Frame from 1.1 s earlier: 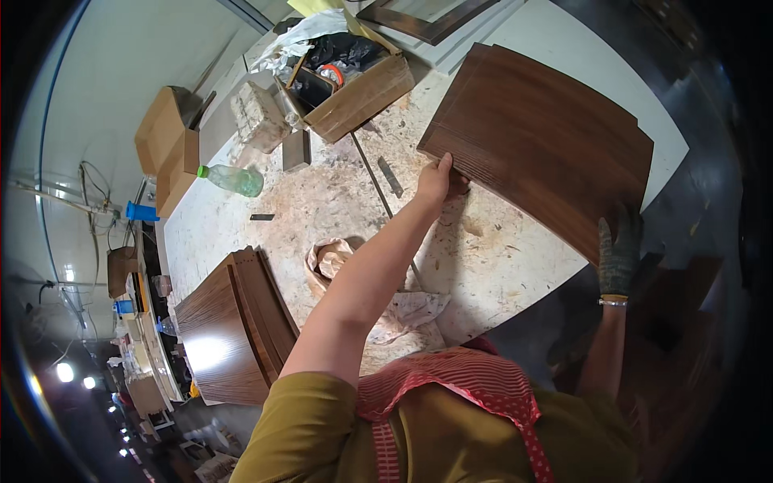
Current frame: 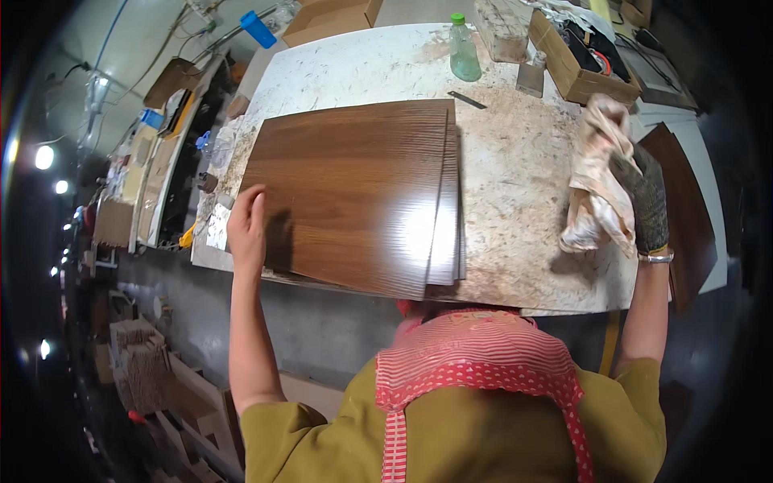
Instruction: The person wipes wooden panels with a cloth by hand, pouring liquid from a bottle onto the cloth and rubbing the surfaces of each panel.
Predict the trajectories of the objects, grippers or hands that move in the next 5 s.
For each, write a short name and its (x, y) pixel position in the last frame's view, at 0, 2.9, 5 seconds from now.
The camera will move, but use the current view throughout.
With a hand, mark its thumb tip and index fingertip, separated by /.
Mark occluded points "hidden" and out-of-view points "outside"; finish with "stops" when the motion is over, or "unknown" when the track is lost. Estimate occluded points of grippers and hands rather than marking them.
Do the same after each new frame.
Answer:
stained white cloth: (600, 179) (247, 235) (280, 208)
grooved brown wooden panel: (682, 211) (682, 211) (657, 247)
left hand: (261, 197)/(263, 189) (261, 171)/(278, 170) (609, 150)/(590, 162)
right hand: (608, 177)/(610, 155) (243, 248)/(244, 248) (641, 365)/(643, 356)

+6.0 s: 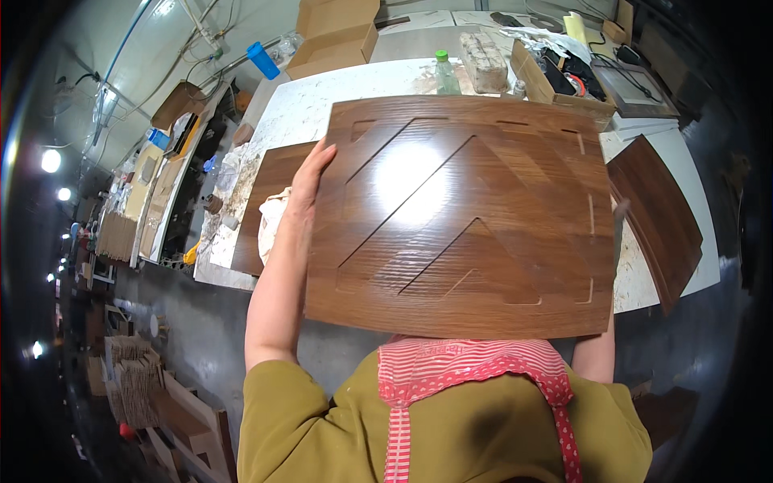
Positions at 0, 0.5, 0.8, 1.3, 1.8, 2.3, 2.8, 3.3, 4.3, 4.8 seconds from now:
stained white cloth: (273, 223) (301, 254) (279, 201) (329, 170) (375, 133) (393, 138) (324, 167) (351, 164) (304, 264) (385, 267)
grooved brown wooden panel: (461, 217) (442, 213) (409, 215) (366, 205) (396, 198) (390, 207) (350, 205) (349, 215) (340, 236) (352, 225)
left hand: (334, 148)/(339, 131) (298, 237)/(294, 213) (271, 180)/(267, 165) (346, 144)/(339, 136) (418, 145)/(418, 138) (402, 136)/(399, 134) (323, 142)/(318, 138) (337, 157)/(334, 150) (306, 255)/(297, 250) (376, 261)/(371, 240)
right hand: (596, 220)/(589, 196) (577, 269)/(567, 255) (535, 241)/(519, 224) (486, 237)/(480, 217) (481, 244)/(478, 224) (483, 257)/(483, 236) (473, 244)/(470, 222) (478, 247)/(474, 227) (471, 226)/(459, 218) (475, 214)/(465, 210)

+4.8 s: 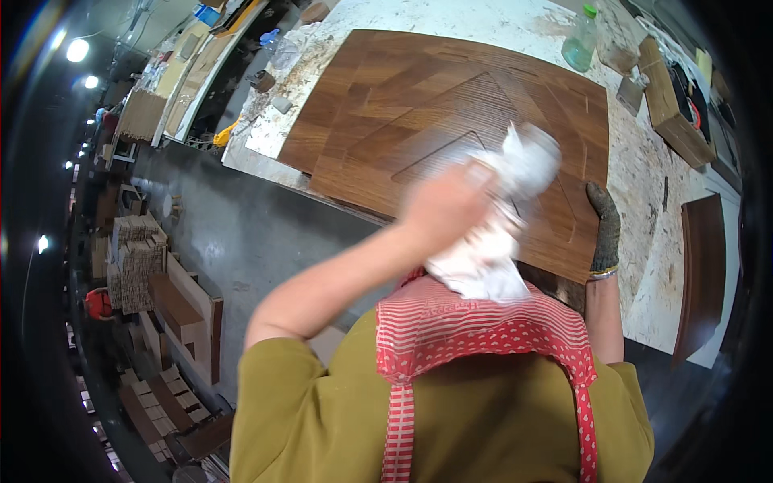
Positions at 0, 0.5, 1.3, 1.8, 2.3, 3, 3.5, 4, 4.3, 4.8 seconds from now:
stained white cloth: (498, 217) (479, 138) (394, 82) (387, 34) (626, 148) (416, 44) (491, 45) (665, 141) (661, 121) (651, 191)
grooved brown wooden panel: (471, 151) (472, 143) (471, 131) (474, 131) (469, 129) (465, 155) (469, 159) (475, 149) stops
left hand: (479, 202)/(481, 176) (476, 140)/(479, 124) (384, 35)/(389, 26) (389, 6)/(377, 4) (517, 72)/(530, 48) (412, 39)/(412, 44) (411, 39)/(410, 44) (550, 44)/(548, 30) (648, 106)/(648, 97) (667, 133)/(658, 131)
right hand: (593, 193)/(580, 182) (596, 183)/(582, 172) (589, 192)/(579, 179) (579, 186)/(572, 176) (646, 182)/(650, 161) (432, 48)/(437, 46) (505, 53)/(509, 52) (676, 161)/(697, 146) (691, 212)/(701, 194) (653, 192)/(631, 176)

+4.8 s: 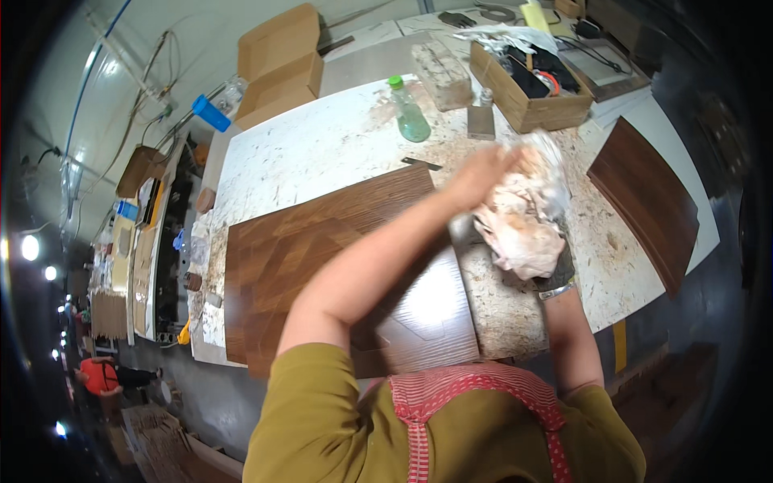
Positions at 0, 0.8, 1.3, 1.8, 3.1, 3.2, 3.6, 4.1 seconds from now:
stained white cloth: (523, 211) (534, 237) (549, 226) (545, 235) (550, 239) (563, 236) (568, 244) (565, 201)
green plastic bottle: (409, 114) (400, 115) (493, 177) (489, 184) (484, 203) (502, 208) (507, 127) (493, 130)
left hand: (506, 146)/(501, 146) (398, 120)/(387, 104) (489, 186)/(516, 182) (499, 198)/(518, 192) (501, 222)/(512, 215) (506, 210)/(511, 198) (494, 127)/(489, 111) (305, 149)/(302, 138)
right hand: (526, 210)/(497, 213) (536, 262)/(539, 240) (550, 246)/(557, 218) (543, 264)/(545, 235) (562, 260)/(550, 247) (574, 252)/(559, 239) (587, 262)/(572, 251) (596, 218)/(566, 206)

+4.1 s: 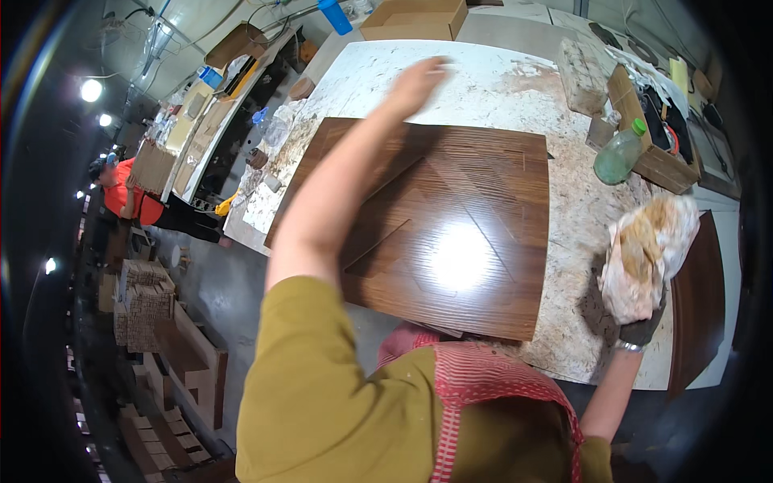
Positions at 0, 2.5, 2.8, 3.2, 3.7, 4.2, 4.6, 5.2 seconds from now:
stained white cloth: (644, 256) (325, 202) (362, 168) (386, 180) (603, 222) (500, 221) (478, 235) (602, 209)
grooved brown wooden panel: (437, 227) (434, 220) (441, 223) (445, 225) (447, 219) (444, 232) (448, 231) (460, 235)
left hand: (450, 78)/(448, 68) (363, 132)/(370, 121) (368, 125)/(372, 115) (392, 137)/(391, 113) (388, 145)/(390, 123) (466, 148)/(470, 122) (465, 150)/(469, 124) (476, 118)/(471, 97)
right hand: (659, 287)/(643, 260) (335, 230)/(325, 210) (368, 204)/(361, 182) (377, 224)/(383, 203) (625, 232)/(633, 212) (501, 264)/(496, 220) (491, 278)/(479, 244) (593, 217)/(606, 206)

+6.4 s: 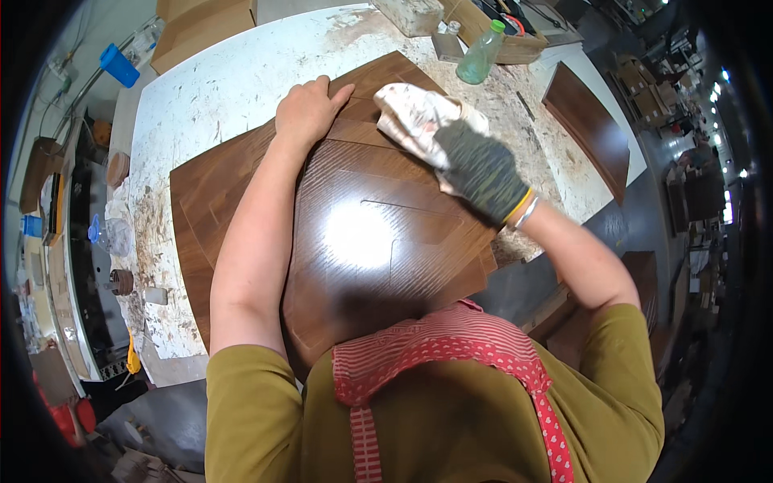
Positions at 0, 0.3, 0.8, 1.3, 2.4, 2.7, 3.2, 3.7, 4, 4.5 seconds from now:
stained white cloth: (420, 123) (351, 110) (356, 115) (481, 86) (452, 40) (275, 134) (316, 90) (367, 295) (555, 245) (513, 266)
grooved brown wooden panel: (386, 205) (390, 206) (389, 203) (387, 206) (376, 202) (359, 216) (363, 226) (370, 198) (367, 197) (341, 156)
left hand: (351, 91)/(324, 98) (345, 93)/(324, 94) (345, 94)/(334, 94) (343, 89)/(331, 100) (324, 67)/(327, 64) (265, 121)/(269, 111) (280, 114)/(270, 128) (265, 109)/(259, 128) (291, 121)/(275, 120) (279, 45)/(247, 50)
right hand: (451, 161)/(444, 130) (402, 137)/(381, 88) (391, 150)/(376, 117) (500, 112)/(493, 89) (450, 37)/(451, 20) (311, 138)/(304, 115) (324, 111)/(330, 98) (411, 315)/(397, 295) (559, 246)/(554, 228) (528, 267)/(524, 253)

